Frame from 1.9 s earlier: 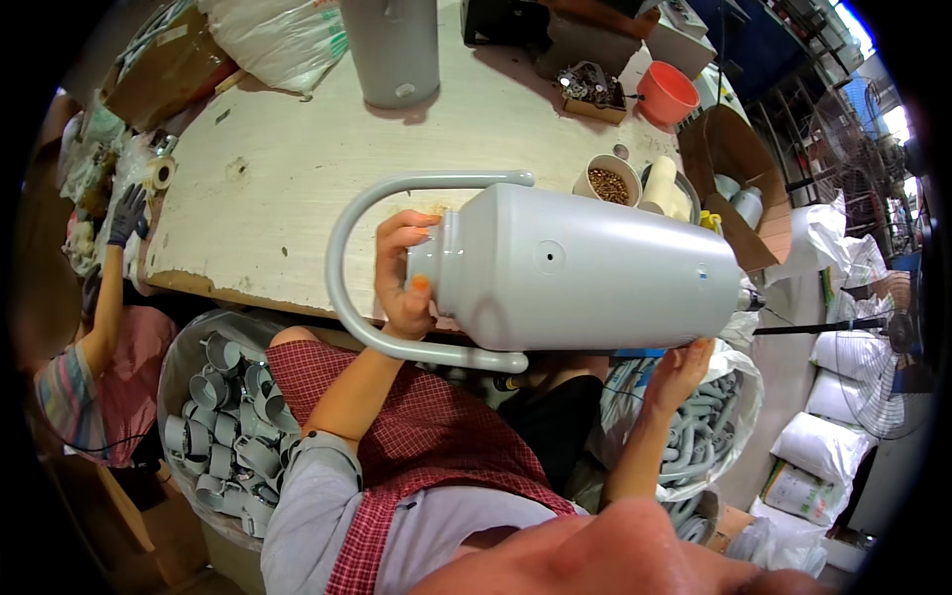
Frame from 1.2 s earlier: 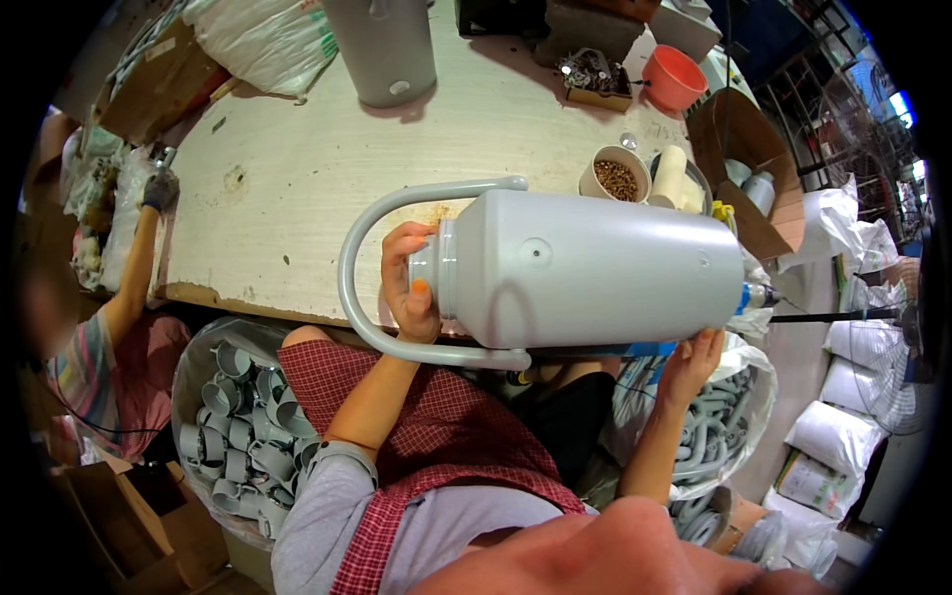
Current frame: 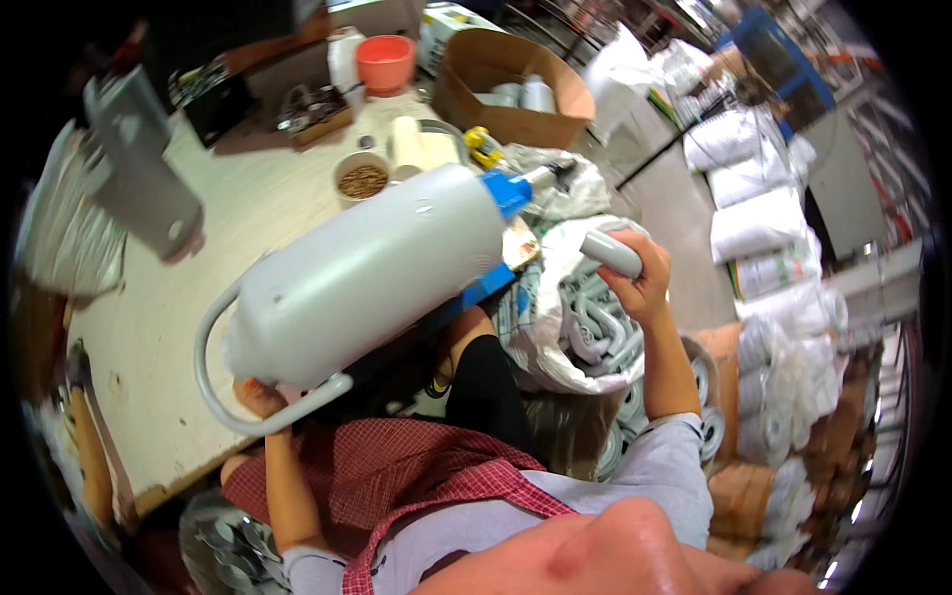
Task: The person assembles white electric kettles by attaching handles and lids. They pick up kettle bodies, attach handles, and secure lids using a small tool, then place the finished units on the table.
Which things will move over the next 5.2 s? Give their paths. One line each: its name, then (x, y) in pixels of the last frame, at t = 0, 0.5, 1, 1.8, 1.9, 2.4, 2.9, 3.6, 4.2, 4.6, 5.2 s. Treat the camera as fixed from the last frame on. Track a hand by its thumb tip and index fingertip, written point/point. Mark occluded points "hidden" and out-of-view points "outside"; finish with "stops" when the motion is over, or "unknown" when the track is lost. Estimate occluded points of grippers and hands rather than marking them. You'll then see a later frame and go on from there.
grey kettle body with loop handle: (364, 278) (327, 301) (315, 301) (310, 309) (311, 310) (309, 308) (313, 301) (197, 413) (198, 400) (216, 384) (235, 402)
curved grey side handle: (613, 253) (337, 216) (291, 249) (303, 260) (302, 261) (307, 263) (259, 186) (94, 438) (103, 420) (99, 399) (112, 396)
left hand: (244, 378)/(259, 359) (282, 373)/(283, 341) (288, 358)/(279, 332) (292, 359)/(279, 342) (293, 358)/(281, 343) (279, 356)/(282, 337) (206, 399)/(227, 384) (193, 557)/(184, 531) (194, 545)/(189, 520) stops
right hand: (596, 267)/(605, 240) (407, 262)/(377, 252) (306, 276)/(268, 251) (317, 285)/(284, 267) (316, 286)/(284, 267) (313, 289)/(290, 263) (345, 288)/(322, 273) (438, 276)/(425, 271) (296, 281)/(304, 272) (299, 290)/(301, 280) (402, 306)/(388, 299)

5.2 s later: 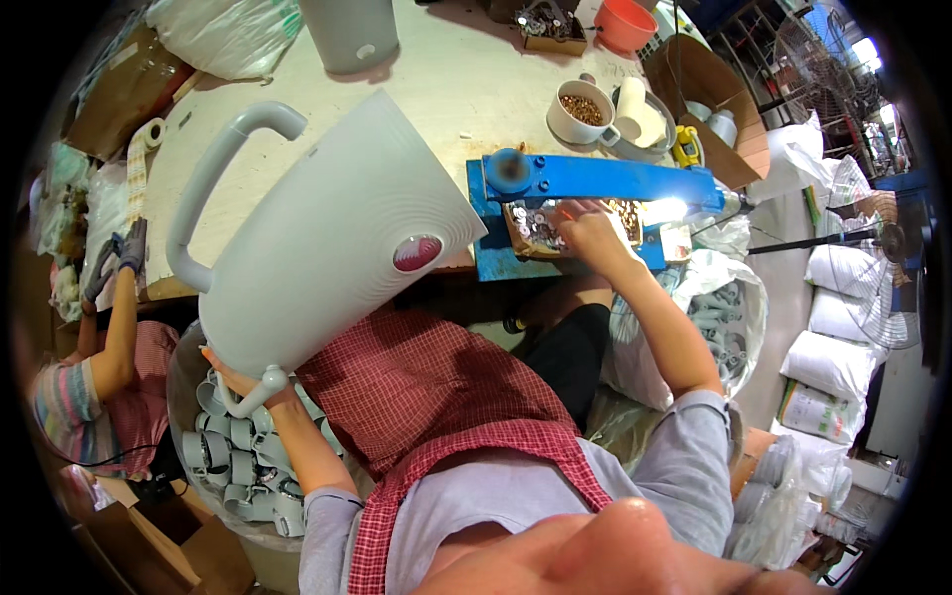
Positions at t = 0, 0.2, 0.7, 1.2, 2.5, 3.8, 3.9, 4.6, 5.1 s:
grey kettle body with loop handle: (339, 235) (342, 243) (374, 251) (408, 208) (428, 210) (367, 180) (368, 178) (390, 320) (379, 331)
curved grey side handle: (205, 168) (218, 176) (275, 162) (351, 123) (416, 128) (306, 81) (308, 78) (293, 246) (279, 259)
round grey base lid: hidden hidden hidden hidden hidden (675, 497) (675, 497) (651, 368) (556, 390)
left hand: (206, 353)/(220, 322) (207, 360)/(222, 328) (215, 342)/(237, 316) (219, 305)/(250, 272) (249, 262)/(291, 280) (242, 262)/(259, 241) (238, 262)/(256, 242) (248, 375)/(265, 351) (238, 395)/(263, 372)
right hand: (565, 233)/(556, 220) (570, 207)/(563, 193) (547, 155)/(532, 137) (573, 203)/(579, 187) (518, 138)/(501, 104) (678, 430)/(698, 426) (679, 450)/(698, 449) (671, 343)/(682, 299) (548, 418)/(563, 271)

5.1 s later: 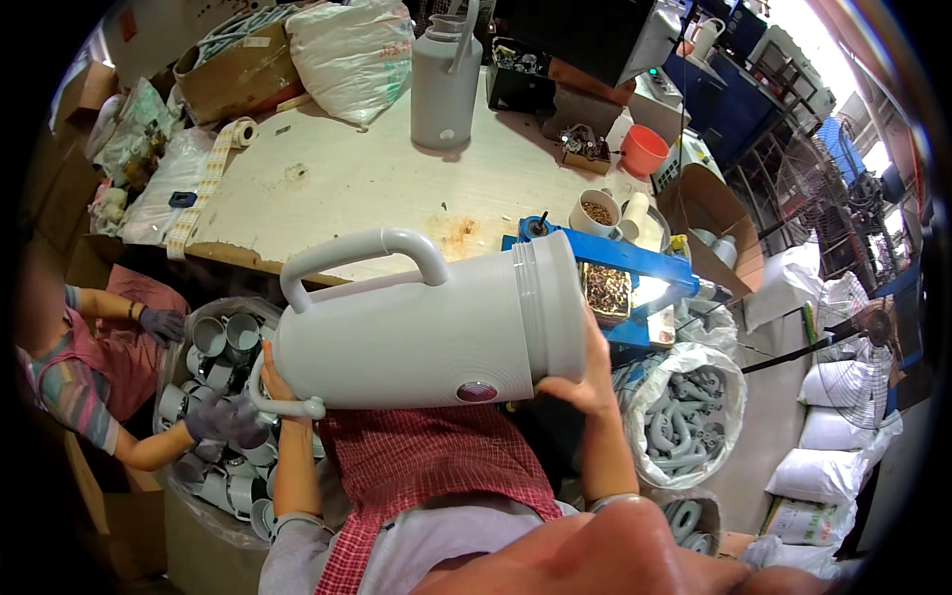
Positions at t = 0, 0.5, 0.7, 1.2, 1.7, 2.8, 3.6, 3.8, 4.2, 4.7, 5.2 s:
grey kettle body with loop handle: (409, 335) (419, 345) (378, 361) (234, 243) (242, 168) (284, 171) hidden hidden hidden hidden hidden
grey kettle body with loop handle: (443, 89) (443, 89) (443, 89) (443, 89) (455, 87) (442, 380) (423, 390) (436, 391) (414, 383) (378, 415) (367, 420)
curved grey side handle: (357, 245) (365, 230) (376, 313) (299, 192) (285, 122) (321, 121) hidden hidden hidden hidden hidden
round grey base lid: (555, 309) (570, 328) (530, 330) (328, 297) (273, 222) (325, 219) hidden hidden hidden hidden hidden
left hand: (264, 344)/(292, 338) (260, 342)/(282, 349) (212, 351)/(245, 363) (147, 196)/(137, 229) (215, 89)/(210, 94) (422, 287)/(437, 267) (290, 262)/(365, 231) (298, 271)/(371, 234) (340, 308)/(338, 266) (249, 357)/(263, 339) (247, 357)/(258, 340)
right hand: (541, 385)/(565, 286) (546, 399)/(566, 314) (534, 340)/(515, 324) (380, 212)/(387, 168) (459, 18)/(465, 28) (600, 288)/(597, 282) (619, 301)/(618, 295) (490, 321)/(485, 319) (443, 326)/(449, 326) (546, 213)/(556, 219) (537, 210)/(552, 215)

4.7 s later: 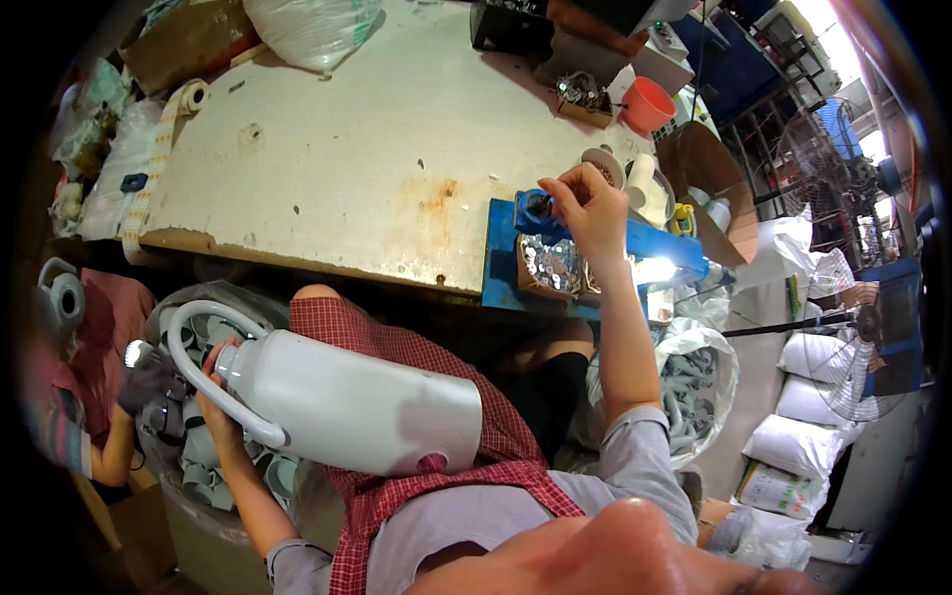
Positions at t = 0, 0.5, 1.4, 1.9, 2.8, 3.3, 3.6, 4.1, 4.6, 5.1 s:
grey kettle body with loop handle: (357, 405) (346, 410) (339, 397) (342, 288) (578, 242) (571, 244) (566, 259) (496, 224) (519, 228) (575, 239)
curved grey side handle: hidden hidden hidden hidden hidden hidden hidden hidden (733, 350) (670, 211)
left hand: (211, 374)/(224, 344) (210, 374)/(219, 346) (203, 398)/(217, 382) (202, 351)/(215, 329) (465, 220)/(460, 239) (459, 227)/(457, 240) (436, 228)/(438, 244) (379, 194)/(395, 186) (397, 200)/(415, 204) (489, 242)/(485, 205)
right hand: (545, 183)/(557, 190) (535, 180)/(553, 185) (557, 268)/(556, 265) (564, 191)/(562, 181) (665, 312)/(667, 301) (662, 308)/(665, 297) (649, 313)/(650, 304) (683, 374)/(688, 360) (728, 354)/(743, 341) (652, 218)/(639, 195)

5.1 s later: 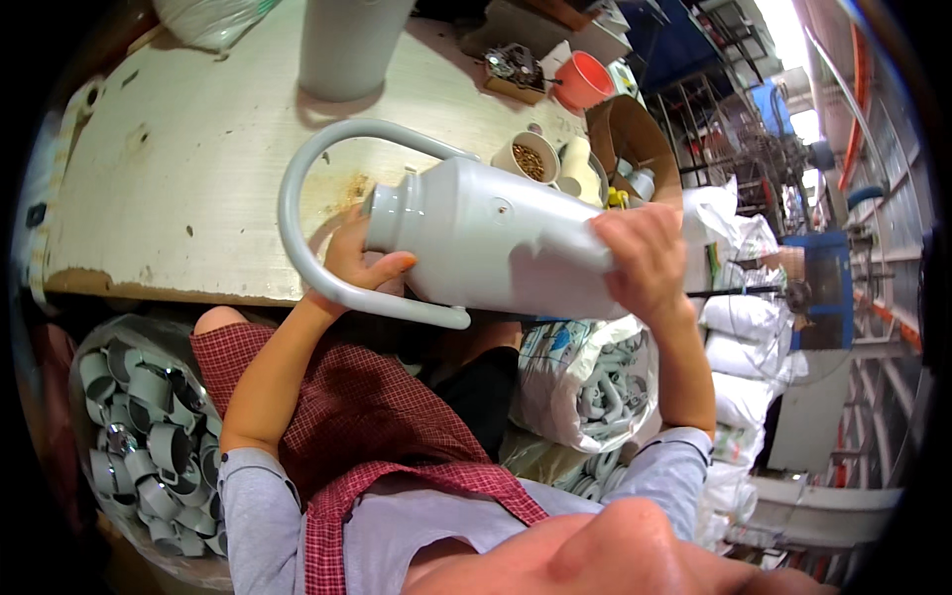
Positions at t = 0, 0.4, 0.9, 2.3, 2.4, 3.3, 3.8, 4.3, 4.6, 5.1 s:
grey kettle body with loop handle: (506, 241) (501, 242) (507, 245) (488, 234) (492, 236) (429, 220) (279, 271) (273, 271) (282, 279) (270, 283)
curved grey side handle: (632, 238) (594, 240) (597, 190) (543, 204) (544, 205) (445, 88) (152, 151) (163, 169) (188, 176) (164, 179)
left hand: (416, 268)/(406, 218) (419, 264)/(412, 228) (430, 261)/(414, 223) (440, 277)/(402, 246) (439, 276)/(402, 243) (228, 238)/(253, 239) (126, 370)/(139, 338) (122, 376)/(138, 342) (129, 373)/(147, 339) (121, 384)/(135, 350)
right hand: (607, 241)/(600, 221) (604, 228)/(605, 197) (584, 210)/(590, 153) (540, 221)/(519, 185) (541, 225)/(518, 188) (543, 189)/(568, 182) (522, 280)/(518, 271) (511, 216)/(510, 202) (492, 213)/(495, 212) (483, 269)/(481, 261)

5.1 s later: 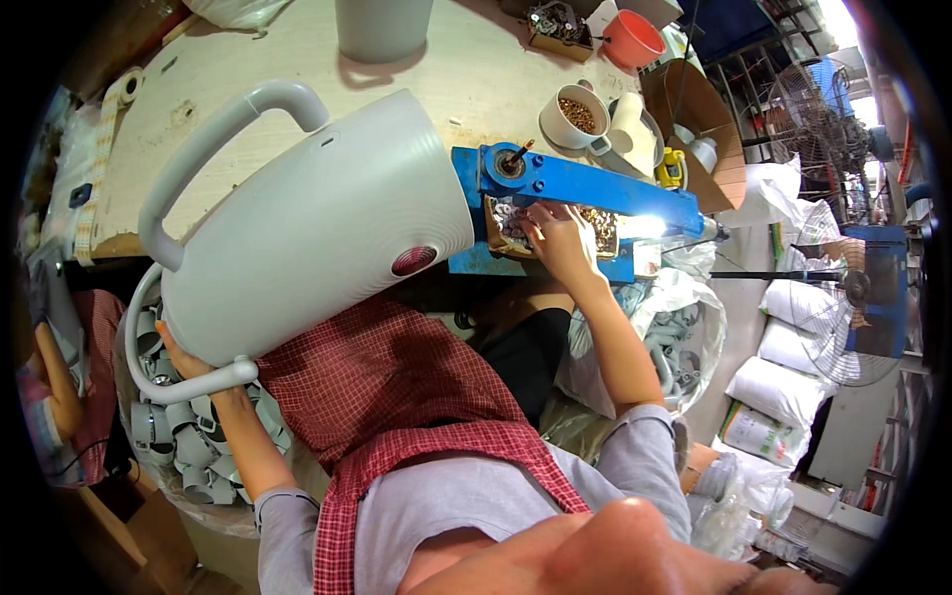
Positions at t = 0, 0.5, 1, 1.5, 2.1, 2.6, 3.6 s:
grey kettle body with loop handle: (315, 234) (327, 234) (340, 236) (385, 215) (425, 212) (414, 200) (402, 200)
curved grey side handle: (208, 141) (226, 140) (247, 141) (326, 117) (399, 116) (426, 106) (460, 108)
left hand: (162, 328)/(179, 298) (172, 320)/(191, 297) (175, 319)/(197, 294) (185, 283)/(221, 264) (231, 230)/(266, 241) (214, 224)/(249, 251) (270, 235)/(295, 240)
right hand: (530, 221)/(529, 213) (530, 222)/(527, 215) (565, 160)/(564, 149) (555, 223)/(572, 190) (593, 227)/(606, 204) (540, 137)/(530, 91) (564, 135)/(565, 104)

